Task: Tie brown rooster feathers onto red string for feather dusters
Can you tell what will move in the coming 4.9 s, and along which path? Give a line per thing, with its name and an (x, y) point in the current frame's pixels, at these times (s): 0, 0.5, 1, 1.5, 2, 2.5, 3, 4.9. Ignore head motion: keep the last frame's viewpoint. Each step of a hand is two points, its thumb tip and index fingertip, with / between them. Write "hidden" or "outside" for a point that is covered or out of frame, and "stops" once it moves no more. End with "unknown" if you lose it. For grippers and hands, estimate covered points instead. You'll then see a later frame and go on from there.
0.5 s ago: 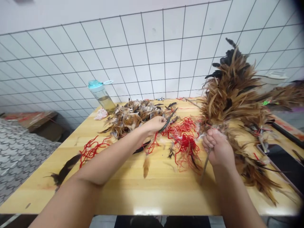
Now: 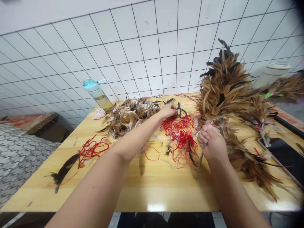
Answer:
brown feather duster on a stick: (222, 98) (218, 94) (187, 103) (186, 98) (189, 102) (203, 92) (207, 90) (239, 105)
thin piece of red string: hidden (149, 138) (130, 125) (114, 114) (101, 138) hidden hidden hidden
left hand: (178, 113)/(177, 111) (145, 144)/(148, 143) (122, 126)/(122, 127) (102, 119)/(101, 114) (96, 136)/(99, 136) (119, 146)/(122, 147) (173, 148)/(175, 150) (145, 131)/(149, 131)
right hand: (203, 124)/(205, 130) (202, 123)/(204, 131) (186, 130)/(191, 137) (186, 130)/(192, 138) (190, 130)/(195, 139) (195, 128)/(199, 139) (200, 128)/(203, 139) (246, 118)/(250, 123)

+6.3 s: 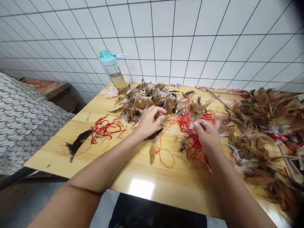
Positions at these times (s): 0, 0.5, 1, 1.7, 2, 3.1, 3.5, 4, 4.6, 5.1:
small tuft of brown feathers: (197, 111) (183, 116) (181, 116) (205, 110) (269, 124) hidden hidden hidden hidden hidden
tangle of red string: (196, 134) (196, 134) (196, 134) (196, 134) (196, 134) (196, 134) (196, 134) (193, 132) (194, 129) (202, 130)
left hand: (163, 117)/(165, 114) (151, 108)/(154, 108) (154, 116)/(149, 114) (152, 113)/(151, 110) (153, 114)/(152, 111) (156, 118)/(156, 116) (157, 118)/(158, 116) (172, 129)/(175, 127) (164, 117)/(166, 117) (168, 107)/(172, 107)
right hand: (192, 122)/(194, 128) (181, 128)/(183, 133) (178, 128)/(180, 135) (203, 121)/(203, 127) (262, 137)/(256, 142) (277, 188)/(278, 188) (255, 165)/(264, 167) (202, 119)/(201, 115) (207, 125)/(205, 122) (190, 129)/(186, 127)

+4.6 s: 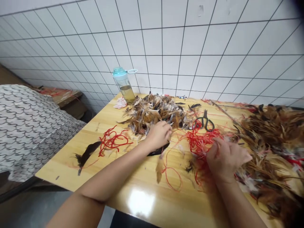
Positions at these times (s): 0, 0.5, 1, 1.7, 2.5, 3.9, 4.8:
small bunch of brown and dark feathers: hidden hidden (176, 119) (185, 143) (176, 134) (184, 136) (178, 134)
tangle of red string: (202, 146) (209, 149) stops
left hand: (171, 132)/(173, 132) (175, 121)/(179, 121) (176, 119)/(170, 122) (182, 141)/(181, 142) (179, 140)/(175, 141) (185, 150)/(180, 148) (182, 146)/(176, 145)
right hand: (216, 144)/(214, 140) (198, 147)/(194, 144) (192, 149)/(190, 141) (182, 152)/(180, 159) (182, 152)/(181, 151) (186, 150)/(184, 153) (182, 152)/(180, 152)

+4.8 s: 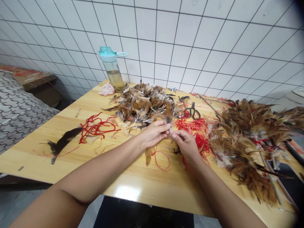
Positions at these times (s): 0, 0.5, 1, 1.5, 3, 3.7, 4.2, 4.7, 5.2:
small bunch of brown and dark feathers: (169, 118) (171, 119) (172, 121) (173, 118) (164, 107) (162, 110) (160, 110) (158, 113) (158, 112)
left hand: (173, 127)/(167, 128) (176, 129)/(171, 131) (176, 135)/(170, 136) (176, 134)/(171, 136) (139, 110)/(141, 110) (147, 117)/(146, 119) (154, 117)/(149, 119) (157, 121)/(151, 123) (157, 119)/(152, 123)
right hand: (172, 135)/(170, 136) (173, 134)/(172, 137) (171, 136)/(172, 140) (172, 134)/(171, 140) (161, 118)/(160, 123) (161, 120)/(160, 126) (158, 122)/(157, 125) (155, 125)/(155, 129) (156, 124)/(158, 129)

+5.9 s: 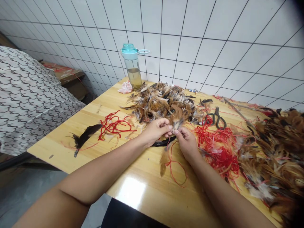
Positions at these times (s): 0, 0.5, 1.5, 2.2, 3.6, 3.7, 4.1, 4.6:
small bunch of brown and dark feathers: (177, 118) (176, 119) (173, 119) (187, 114) (177, 118) (177, 117) (185, 116) (182, 117)
single light brown feather: (164, 162) (164, 162) (164, 162) (164, 162) (173, 120) (174, 120) hidden hidden
left hand: (176, 127)/(170, 128) (176, 132)/(169, 134) (175, 126)/(168, 130) (170, 138)/(174, 140) (171, 122)/(168, 120) (171, 123)/(168, 121) (168, 120)/(167, 117) (171, 134)/(169, 134)
right hand: (175, 130)/(176, 136) (175, 132)/(176, 137) (170, 133)/(168, 134) (182, 124)/(180, 130) (175, 129)/(173, 135) (174, 130)/(173, 136) (178, 127)/(176, 131) unknown

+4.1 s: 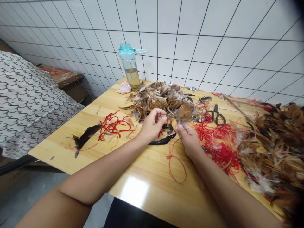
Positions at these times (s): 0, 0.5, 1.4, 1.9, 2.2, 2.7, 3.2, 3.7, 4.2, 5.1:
small bunch of brown and dark feathers: (183, 114) (181, 115) (177, 117) (183, 114) (188, 113) (183, 114) (176, 117) (180, 117) (191, 113) (180, 117)
left hand: (167, 118)/(166, 115) (170, 132)/(168, 132) (175, 128)/(169, 128) (166, 120)/(168, 119) (164, 127)/(165, 127) (167, 117)/(163, 118) (171, 122)/(168, 121) (170, 121)/(167, 118) (166, 124)/(172, 123) (170, 127)/(169, 130)

